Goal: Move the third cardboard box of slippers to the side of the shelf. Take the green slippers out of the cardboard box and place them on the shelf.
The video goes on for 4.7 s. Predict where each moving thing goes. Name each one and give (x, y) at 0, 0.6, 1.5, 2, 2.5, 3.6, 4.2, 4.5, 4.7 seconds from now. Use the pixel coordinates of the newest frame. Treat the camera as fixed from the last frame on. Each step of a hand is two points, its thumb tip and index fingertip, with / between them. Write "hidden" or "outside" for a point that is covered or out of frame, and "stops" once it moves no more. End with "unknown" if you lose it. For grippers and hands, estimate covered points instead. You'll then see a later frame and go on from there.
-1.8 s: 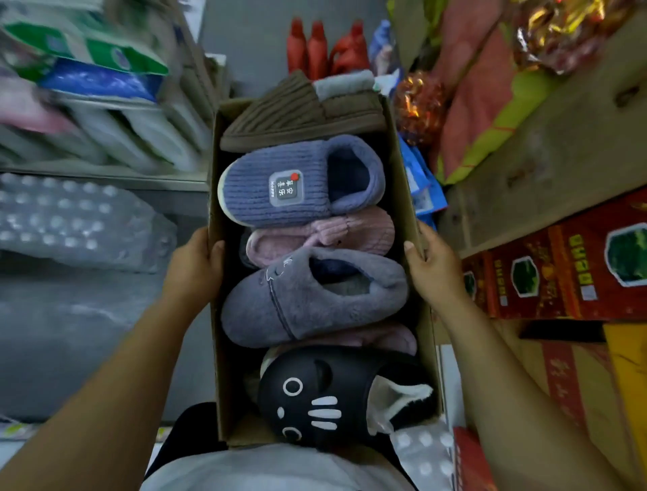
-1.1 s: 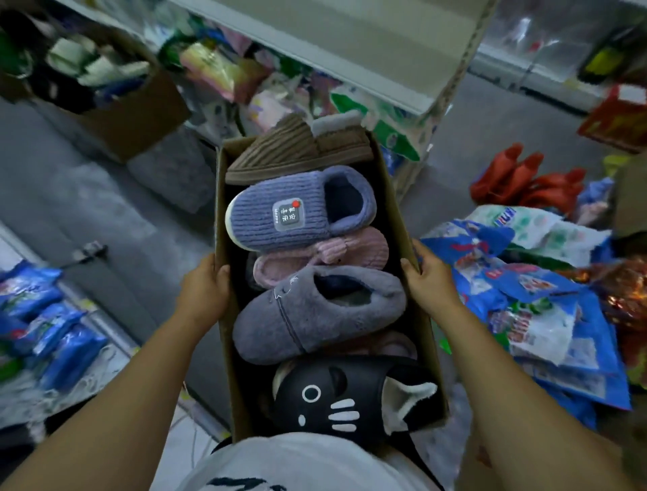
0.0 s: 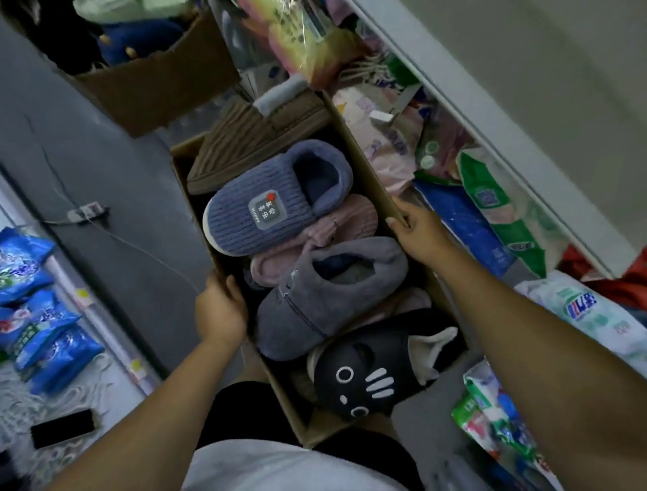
cardboard box of plush slippers: (311, 258) (310, 252) (317, 235) stops
left hand: (229, 278)/(226, 281) (242, 258)/(237, 264) (254, 249)/(235, 234) (192, 255)/(149, 213) (13, 190)/outside outside outside outside outside
right hand: (392, 219)/(389, 197) (363, 203)/(357, 187) (354, 217)/(365, 189) (323, 235)/(354, 145) (138, 197)/(165, 91) outside outside outside outside

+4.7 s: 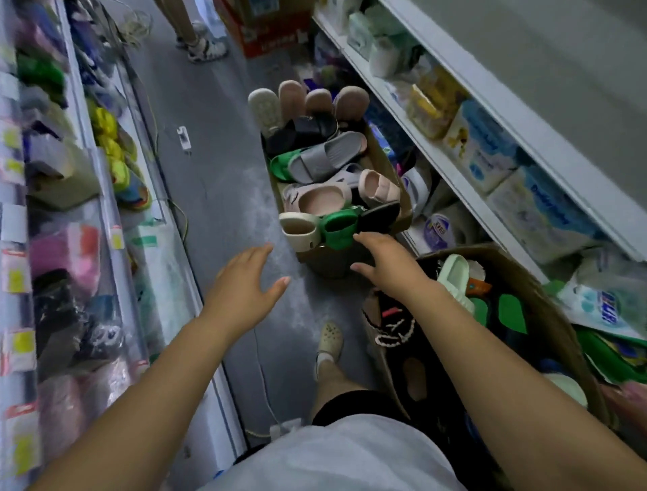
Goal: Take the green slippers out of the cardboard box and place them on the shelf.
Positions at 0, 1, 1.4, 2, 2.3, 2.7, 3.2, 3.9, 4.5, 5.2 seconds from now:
green slide slipper: (340, 229) (325, 204) (328, 154) (282, 122) (256, 88) (249, 103) (259, 109) (260, 108) (262, 91) (282, 58)
green slide slipper: (285, 165) (285, 165) (285, 165) (285, 165) (285, 165) (285, 165) (285, 165) (304, 155) (314, 113) (327, 111)
left hand: (287, 276)/(269, 241) (269, 171)/(274, 171) (308, 137)/(319, 127) (291, 104)/(288, 109) (268, 72)/(261, 76) (257, 88)/(251, 95) (265, 95)/(262, 101) (265, 93)/(259, 99) (267, 65)/(263, 81) (283, 44)/(281, 50)
right hand: (352, 268)/(356, 235) (337, 188)/(330, 187) (356, 136)/(362, 126) (335, 126)/(337, 134) (287, 147)/(284, 158) (282, 166)/(279, 180) (290, 174)/(292, 187) (295, 155)/(298, 161) (320, 107)/(316, 111) (338, 102)/(347, 111)

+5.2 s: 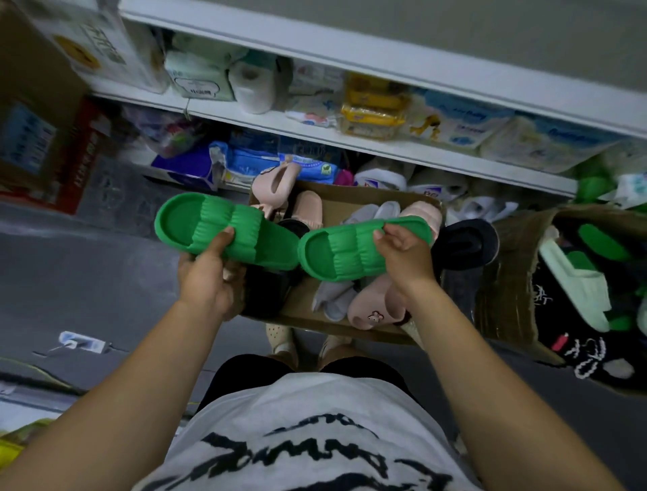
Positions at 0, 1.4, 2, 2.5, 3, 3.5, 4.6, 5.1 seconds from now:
green slide slipper: (228, 232) (129, 199) (31, 143) (80, 150) outside hidden hidden hidden
green slide slipper: (362, 249) (199, 262) (159, 194) (187, 204) (77, 66) hidden hidden hidden
left hand: (236, 229)/(221, 228) (101, 237)/(145, 226) (83, 228)/(126, 201) (123, 225)/(165, 201) outside/(8, 73) unknown
right hand: (376, 235)/(379, 229) (198, 213)/(196, 200) (152, 176)/(219, 119) (161, 211)/(224, 134) outside/(215, 52) unknown

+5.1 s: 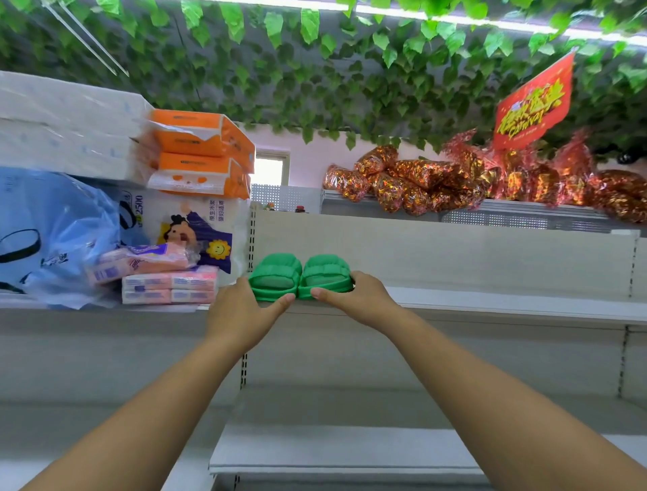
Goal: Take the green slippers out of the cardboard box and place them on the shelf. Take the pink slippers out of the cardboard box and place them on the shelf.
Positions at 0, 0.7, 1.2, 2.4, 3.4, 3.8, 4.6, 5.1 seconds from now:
green slide slipper: (326, 276) (312, 273) stops
left hand: (294, 293)/(258, 290) (276, 281)/(246, 281) (272, 288)/(247, 286) outside outside outside outside outside
right hand: (313, 293)/(329, 287) (311, 286)/(327, 282) (321, 298)/(340, 282) outside outside outside outside outside

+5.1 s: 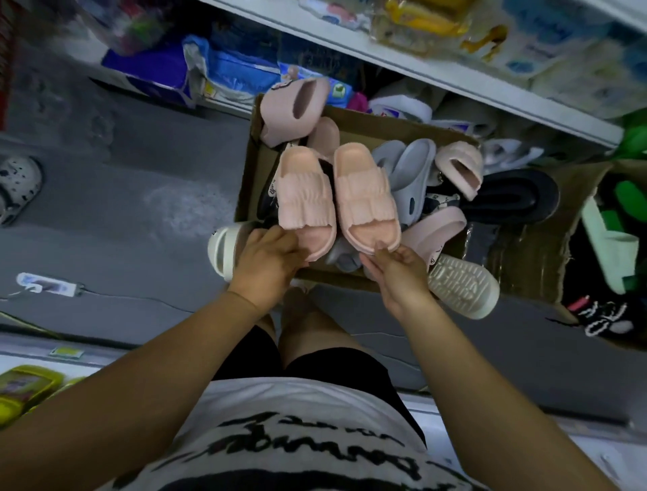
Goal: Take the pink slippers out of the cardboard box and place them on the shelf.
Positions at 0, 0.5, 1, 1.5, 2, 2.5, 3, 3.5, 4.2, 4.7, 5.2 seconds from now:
pink ruffled slide slipper: (304, 202) (312, 193) (330, 176) (323, 179) (288, 156) outside hidden hidden hidden hidden hidden
pink ruffled slide slipper: (366, 198) (371, 201) (347, 233) (356, 199) (355, 190) (304, 72) hidden hidden hidden hidden hidden
left hand: (305, 257)/(299, 256) (303, 252)/(300, 241) (327, 222)/(331, 235) (314, 232)/(318, 238) (274, 217)/(288, 224) (59, 118)/(64, 72) unknown
right hand: (376, 243)/(374, 242) (368, 246)/(380, 234) (333, 243)/(347, 225) (352, 229)/(335, 229) (370, 225)/(368, 217) (322, 162)/(347, 114) unknown

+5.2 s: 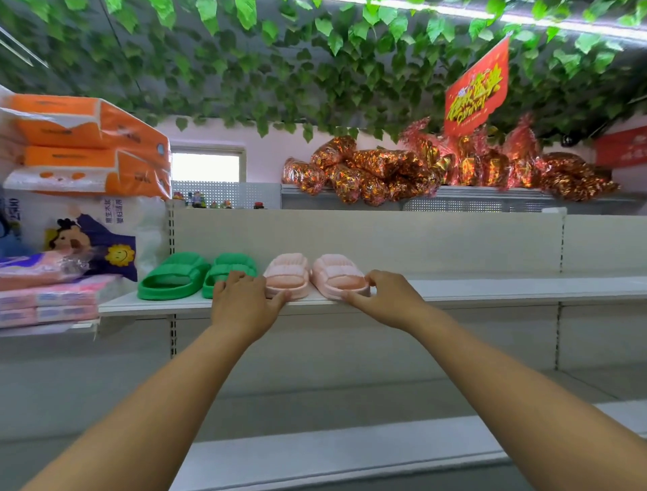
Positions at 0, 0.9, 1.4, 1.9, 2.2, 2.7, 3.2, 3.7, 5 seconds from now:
left hand: (287, 290)/(263, 287) (282, 290)/(265, 280) (254, 363)/(245, 320) outside outside outside outside outside outside
right hand: (344, 292)/(361, 290) (344, 292)/(354, 286) (324, 370)/(331, 320) outside outside outside outside outside outside

